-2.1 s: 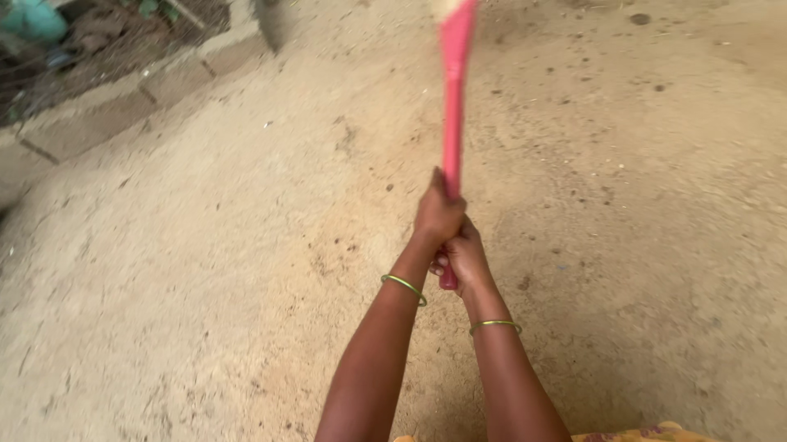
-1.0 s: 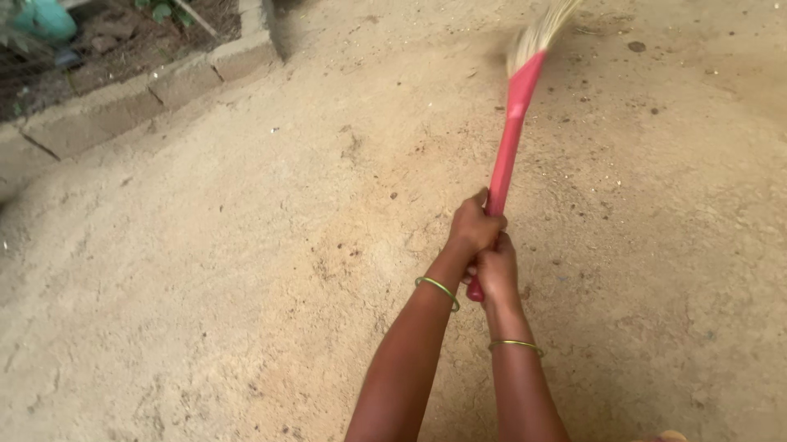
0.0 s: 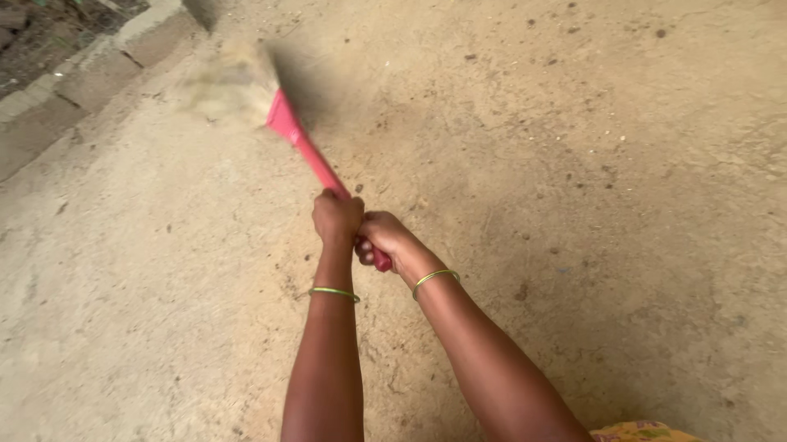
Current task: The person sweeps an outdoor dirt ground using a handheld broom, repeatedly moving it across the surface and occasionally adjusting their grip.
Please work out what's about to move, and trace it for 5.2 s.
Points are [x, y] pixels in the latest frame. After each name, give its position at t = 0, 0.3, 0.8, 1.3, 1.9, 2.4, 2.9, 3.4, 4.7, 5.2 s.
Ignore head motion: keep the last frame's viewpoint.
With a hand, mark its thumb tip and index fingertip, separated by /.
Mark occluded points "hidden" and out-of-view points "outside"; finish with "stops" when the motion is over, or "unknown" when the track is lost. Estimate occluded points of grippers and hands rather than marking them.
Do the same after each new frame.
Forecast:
grass broom with pink handle: [296, 138] [388, 77] [398, 20] [462, 34] outside [757, 58] outside outside outside [664, 28]
left hand: [354, 205]/[344, 199] [405, 182]/[400, 167] [419, 165]/[410, 149] [441, 164]/[436, 153] [628, 119]/[628, 72] [619, 155]/[626, 146] [611, 102]/[597, 77] outside [727, 129]/[713, 97] [553, 145]/[564, 144]
right hand: [356, 228]/[359, 232] [382, 206]/[381, 203] [414, 206]/[408, 184] [445, 179]/[440, 171] [587, 142]/[634, 100] [584, 155]/[609, 150] [598, 147]/[626, 90] outside [698, 119]/[762, 95] [557, 148]/[594, 116]

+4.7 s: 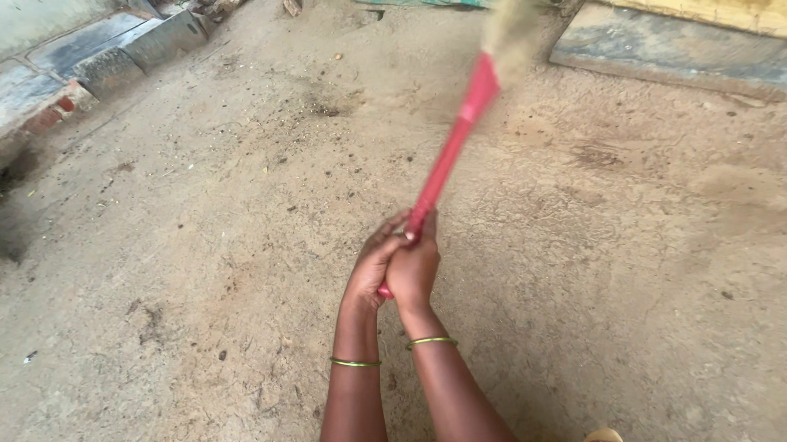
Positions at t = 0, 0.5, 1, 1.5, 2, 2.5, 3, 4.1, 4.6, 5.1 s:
grass broom with pink handle: [469, 113] [377, 179] [323, 116] [731, 75] [582, 108] [345, 148] [361, 153] [360, 171] [169, 202] [123, 200]
left hand: [412, 233]/[410, 212] [349, 266]/[361, 260] [374, 243]/[352, 218] [549, 209]/[544, 186] [472, 214]/[464, 208] [368, 225]/[365, 214] [338, 240]/[331, 235] [33, 26]/[84, 49] outside outside
right hand: [405, 228]/[430, 204] [355, 266]/[371, 235] [369, 240]/[373, 201] [568, 181]/[634, 162] [508, 188]/[525, 173] [397, 227]/[392, 199] [254, 305]/[319, 233] [304, 187]/[307, 139] [161, 205]/[164, 187] [158, 209]/[123, 184]

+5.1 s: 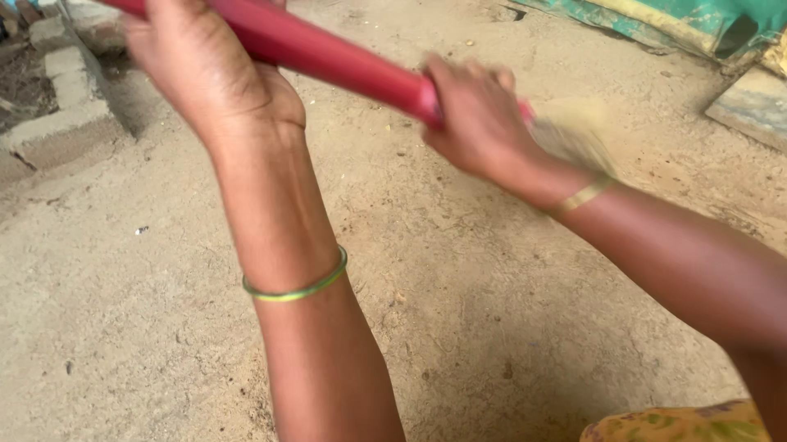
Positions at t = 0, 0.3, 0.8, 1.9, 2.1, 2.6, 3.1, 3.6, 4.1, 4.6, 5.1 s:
grass broom with pink handle: [473, 110] [411, 185] [427, 54] [438, 33] [472, 124] [422, 68] [583, 65] [542, 115] [518, 59] [458, 106] [412, 134]
left hand: outside [303, 1]/[294, 8] outside/[300, 3] [294, 27]/[303, 36] [301, 96]/[314, 99] [387, 128]/[381, 124] [491, 94]/[486, 91] [556, 144]/[552, 139] [518, 166]/[510, 162] [433, 106]/[421, 113] outside/[27, 188]
right hand: [436, 131]/[422, 96] [398, 182]/[396, 154] [420, 79]/[414, 53] [442, 61]/[445, 48] [467, 146]/[465, 129] [402, 87]/[401, 78] [559, 87]/[557, 76] [517, 121]/[513, 124] [478, 91]/[484, 71] [413, 139]/[418, 130] [380, 148]/[383, 151]

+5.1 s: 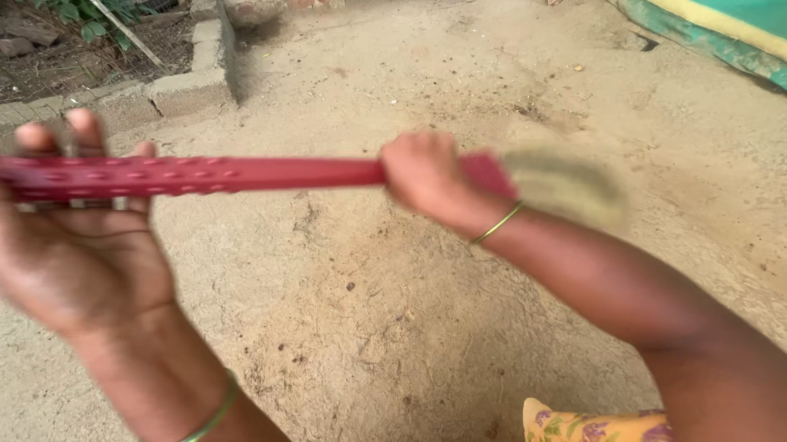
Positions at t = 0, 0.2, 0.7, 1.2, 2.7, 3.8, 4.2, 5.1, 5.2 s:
grass broom with pink handle: [418, 172] [360, 214] [441, 69] [419, 147] [659, 258] [494, 157] [482, 173] [476, 2] [435, 1]
left hand: outside/[40, 170] [23, 150]/[44, 154] [376, 188]/[372, 186] [321, 166]/[311, 172] [468, 297]/[460, 300] [493, 162]/[492, 164] [482, 173]/[456, 185] [509, 62]/[509, 71] [472, 60]/[474, 70]
right hand: [406, 172]/[409, 176] [353, 225]/[349, 214] [429, 73]/[426, 73] [395, 161]/[400, 163] [704, 278]/[708, 272] [560, 208]/[554, 186] [588, 213]/[583, 199] [486, 97]/[484, 97] [455, 97]/[455, 95]

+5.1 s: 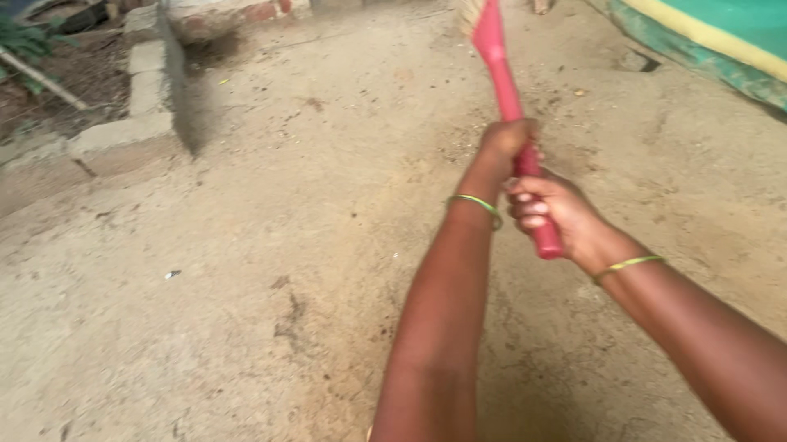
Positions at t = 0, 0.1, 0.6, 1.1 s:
grass broom with pink handle: [497, 59] [443, 57] [287, 188] [400, 112]
left hand: [535, 128]/[534, 137] [488, 127]/[489, 136] [345, 204]/[344, 213] [429, 172]/[411, 164]
right hand: [516, 189]/[512, 186] [476, 190]/[475, 184] [375, 237]/[377, 239] [414, 219]/[408, 226]

